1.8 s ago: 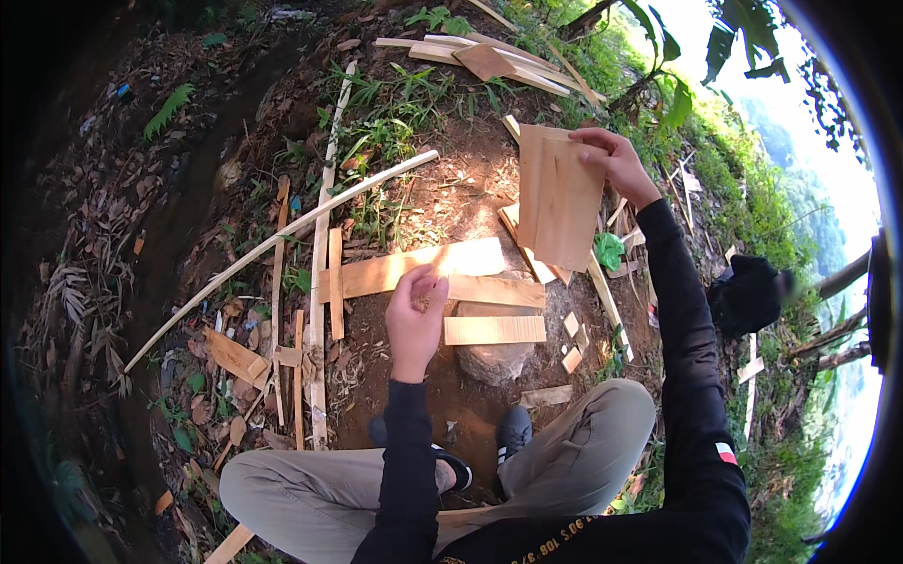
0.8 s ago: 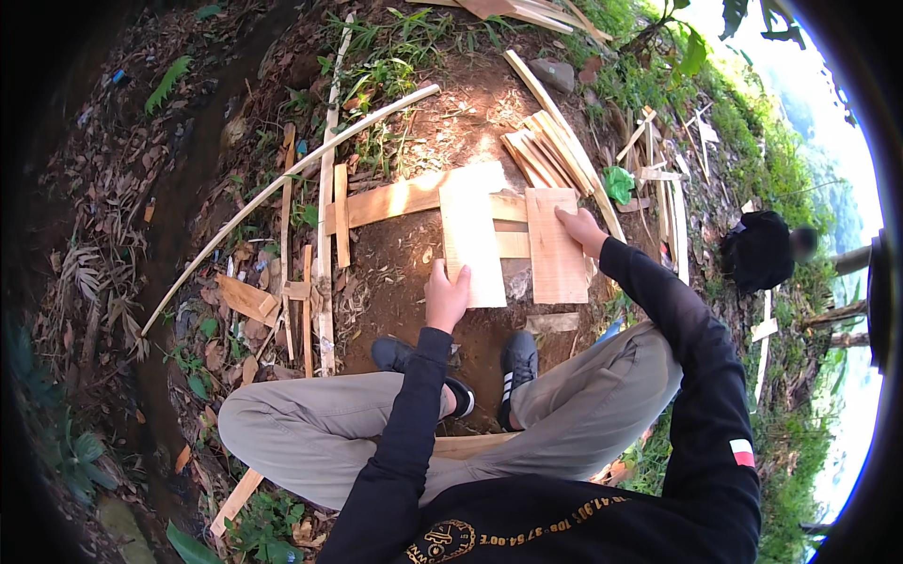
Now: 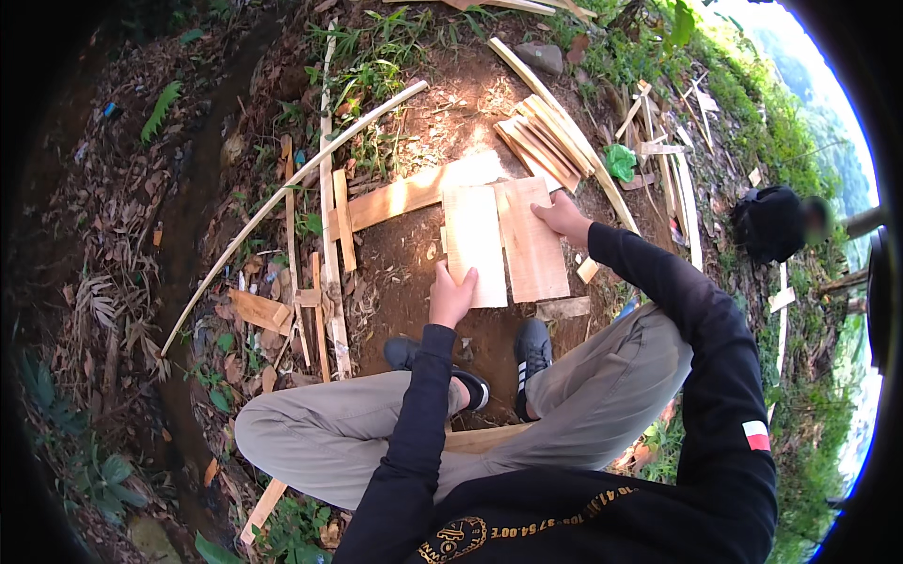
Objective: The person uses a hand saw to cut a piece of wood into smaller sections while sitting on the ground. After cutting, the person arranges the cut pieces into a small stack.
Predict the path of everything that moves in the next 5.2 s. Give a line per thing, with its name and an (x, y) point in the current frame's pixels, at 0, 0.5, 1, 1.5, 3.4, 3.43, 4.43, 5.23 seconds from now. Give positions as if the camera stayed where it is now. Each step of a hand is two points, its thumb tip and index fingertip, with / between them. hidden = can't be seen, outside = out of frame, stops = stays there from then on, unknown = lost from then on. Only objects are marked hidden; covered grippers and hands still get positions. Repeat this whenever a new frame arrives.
wide pale wooden board: (474, 245) (475, 245) (473, 244) (471, 233) (426, 203) (433, 198) (469, 234) (469, 234)
wide tan wooden board: (531, 240) (521, 241) (531, 231) (563, 195) (570, 195) (574, 200) (535, 237) (525, 239)
left hand: (474, 270)/(451, 263) (476, 274)/(456, 265) (467, 273)/(455, 265) (462, 261)/(455, 254) (373, 185)/(355, 179) (379, 174)/(363, 170) (455, 241)/(421, 229) (470, 260)/(434, 233)
right hand: (529, 205)/(546, 203) (521, 231)/(536, 200) (537, 220)/(559, 218) (553, 191)/(532, 215) (569, 180)/(570, 171) (571, 181)/(575, 171) (538, 202)/(556, 191) (540, 229)/(546, 217)

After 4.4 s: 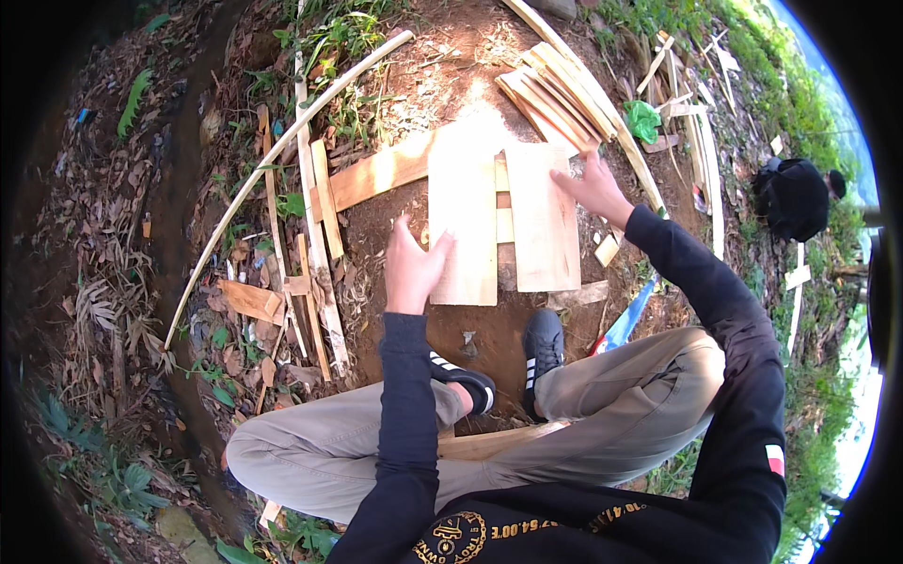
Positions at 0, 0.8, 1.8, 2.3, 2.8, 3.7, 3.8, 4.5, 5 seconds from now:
left hand: (446, 230)/(405, 215) (466, 251)/(420, 220) (468, 252)/(423, 224) (470, 255)/(425, 225) (490, 288)/(491, 293) (491, 290)/(496, 288) (492, 291)/(498, 289) (504, 287)/(508, 285) (502, 292)/(505, 292)
right hand: (547, 176)/(568, 160) (550, 210)/(556, 192) (555, 204)/(564, 188) (552, 206)/(562, 191) (549, 204)/(553, 153) (534, 196)/(500, 146) (514, 185)/(493, 145) (488, 165)/(482, 149) (488, 160)/(495, 153)

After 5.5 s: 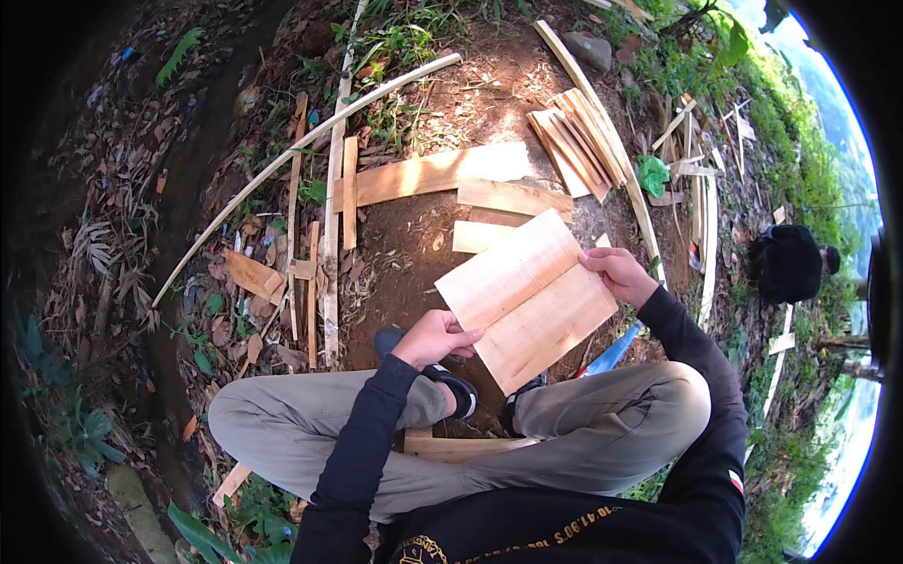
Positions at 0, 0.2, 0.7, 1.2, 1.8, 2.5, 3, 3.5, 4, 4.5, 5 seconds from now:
wide pale wooden board: (509, 268) (485, 229) (493, 227) (476, 235) (474, 261) (413, 290) (421, 301) (403, 289) (483, 262) (471, 261) (475, 256)
wide tan wooden board: (545, 327) (496, 298) (489, 306) (482, 319) (531, 292) (522, 326) (487, 319) (487, 319) (531, 277) (545, 264) (538, 261)
short pale wooden slat: (487, 238) (487, 238) (487, 238) (487, 238) (487, 238) (487, 238) (564, 183) (598, 239) (593, 197) stops
left hand: (477, 328)/(475, 330) (431, 262)/(432, 280) (423, 245)/(425, 262) (407, 265)/(410, 263) (473, 275)/(455, 260) (434, 320)/(430, 300) (442, 322)/(430, 298) (412, 304)/(399, 286) (495, 273)/(489, 268) (468, 253)/(457, 254) (475, 249)/(447, 224)
right hand: (581, 254)/(577, 255) (563, 248)/(559, 248) (562, 262)/(562, 262) (549, 257)/(551, 257) (517, 223)/(522, 218) (518, 254)/(522, 233) (567, 213)/(582, 207) (640, 264)/(632, 260) (568, 265)/(572, 258) (566, 225)/(579, 209) (559, 224)/(574, 208)

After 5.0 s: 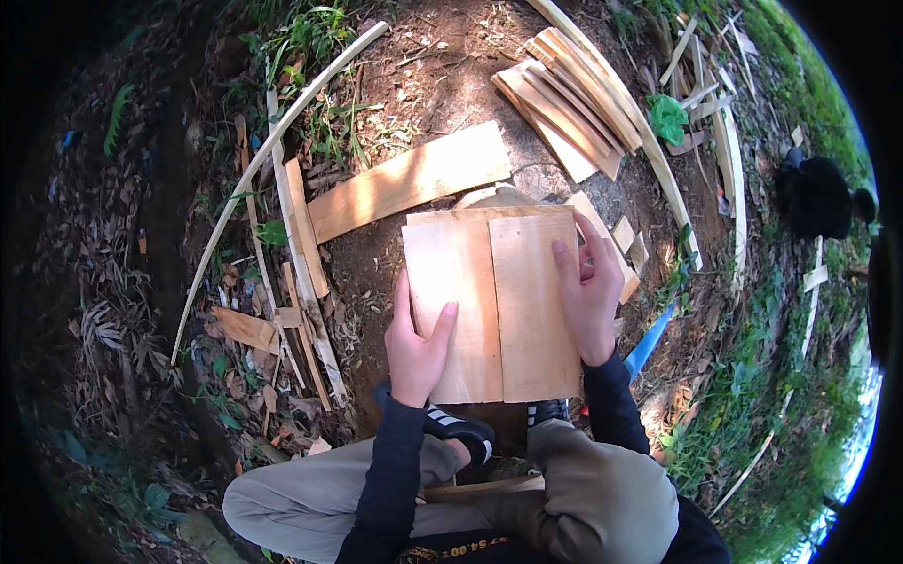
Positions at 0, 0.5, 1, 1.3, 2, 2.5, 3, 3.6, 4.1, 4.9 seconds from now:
wide pale wooden board: (454, 310) (460, 302) (458, 296) (456, 294) (462, 294) (463, 296) (463, 296) (462, 297) (463, 296) (450, 331)
wide tan wooden board: (538, 306) (541, 302) (539, 300) (537, 295) (538, 295) (539, 297) (537, 297) (539, 298) (538, 297) (554, 341)
narrow grained wooden slat: (490, 213) (490, 213) hidden hidden hidden hidden hidden hidden hidden (501, 240)
left hand: (451, 305)/(411, 273) (455, 295)/(408, 255) (451, 287)/(407, 255) (436, 274)/(399, 250) (462, 240)/(461, 200) (468, 237)/(466, 202) (467, 238)/(467, 204) (466, 238)/(466, 203) (465, 237)/(465, 203) (470, 303)/(433, 250)
right hand: (561, 245)/(580, 217) (564, 243)/(586, 217) (563, 236)/(583, 227) (565, 232)/(579, 232) (561, 228)/(549, 202) (529, 229)/(527, 200) (529, 226)/(525, 202) (531, 226)/(527, 204) (529, 224)/(526, 204) (569, 289)/(573, 254)

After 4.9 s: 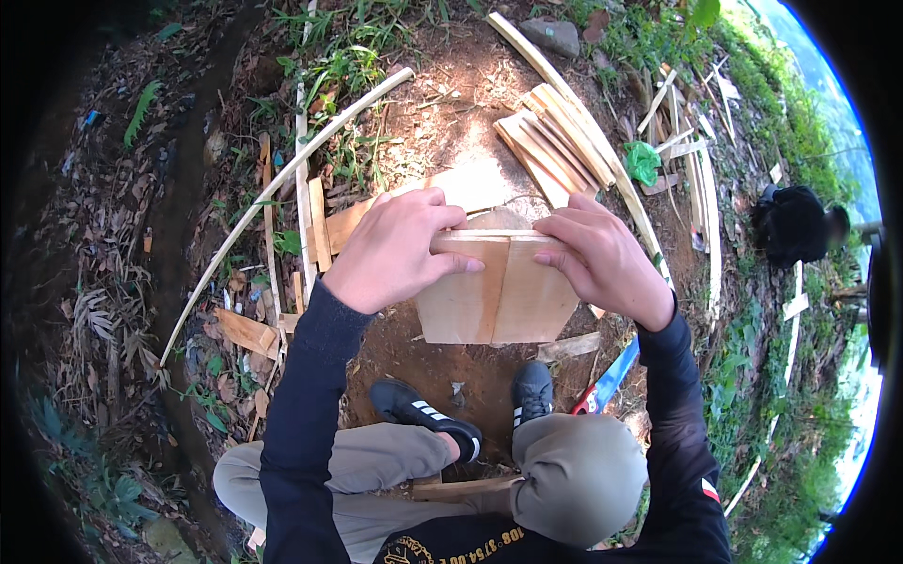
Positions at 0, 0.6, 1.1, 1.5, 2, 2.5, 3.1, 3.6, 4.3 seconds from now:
wide pale wooden board: (459, 289) (464, 280) (465, 280) (470, 284) (466, 277) (462, 280) (458, 253) (475, 251) (463, 255)
wide tan wooden board: (536, 292) (544, 288) (543, 287) (546, 289) (545, 281) (539, 282) (523, 256) (589, 221) (530, 249)
narrow grained wooden slat: (497, 233) (504, 236) (502, 233) (504, 231) (505, 215) (496, 212) (502, 233) (561, 292) (500, 301)
left hand: (476, 266)/(450, 229) (477, 264)/(462, 227) (479, 263)/(463, 227) (478, 263)/(496, 222) (482, 242)/(483, 204) (487, 235)/(486, 198) (370, 267)/(420, 279) (494, 297)/(515, 270) (472, 294)/(466, 275)
right hand: (545, 255)/(547, 232) (559, 265)/(563, 238) (551, 261)/(558, 238) (568, 259)/(517, 235) (551, 237)/(538, 211) (511, 229)/(532, 209) (552, 261)/(560, 242) (588, 297)/(572, 278) (520, 314)/(507, 296)

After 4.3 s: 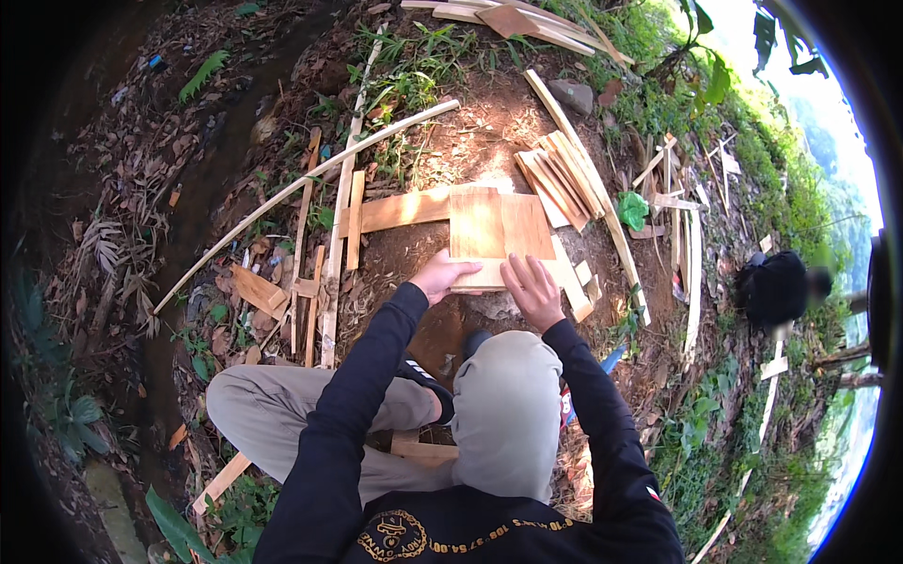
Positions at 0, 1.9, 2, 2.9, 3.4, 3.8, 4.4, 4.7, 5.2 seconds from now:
wide pale wooden board: (477, 233) (468, 238) (479, 225) (483, 218) (452, 209) (448, 209) (460, 217) (466, 216) (473, 198)
wide tan wooden board: (528, 235) (518, 243) (531, 232) (551, 229) (517, 221) (514, 218) (531, 227) (539, 229) (535, 211)
narrow grained wooden slat: (499, 274) (491, 287) (500, 278) (505, 256) (490, 252) (486, 250) (496, 258) stops
left hand: (478, 263)/(475, 254) (467, 277)/(444, 256) (468, 265)/(446, 240) (479, 252)/(465, 223) (459, 252)/(441, 222) (460, 250)/(435, 219) (472, 256)/(443, 225) (475, 257)/(453, 233) (473, 254)/(454, 228)
right hand: (514, 286)/(506, 266) (527, 279)/(535, 266) (529, 268)/(537, 255) (540, 264)/(543, 249) (526, 261)/(534, 233) (520, 260)/(541, 239) (528, 264)/(541, 244) stops

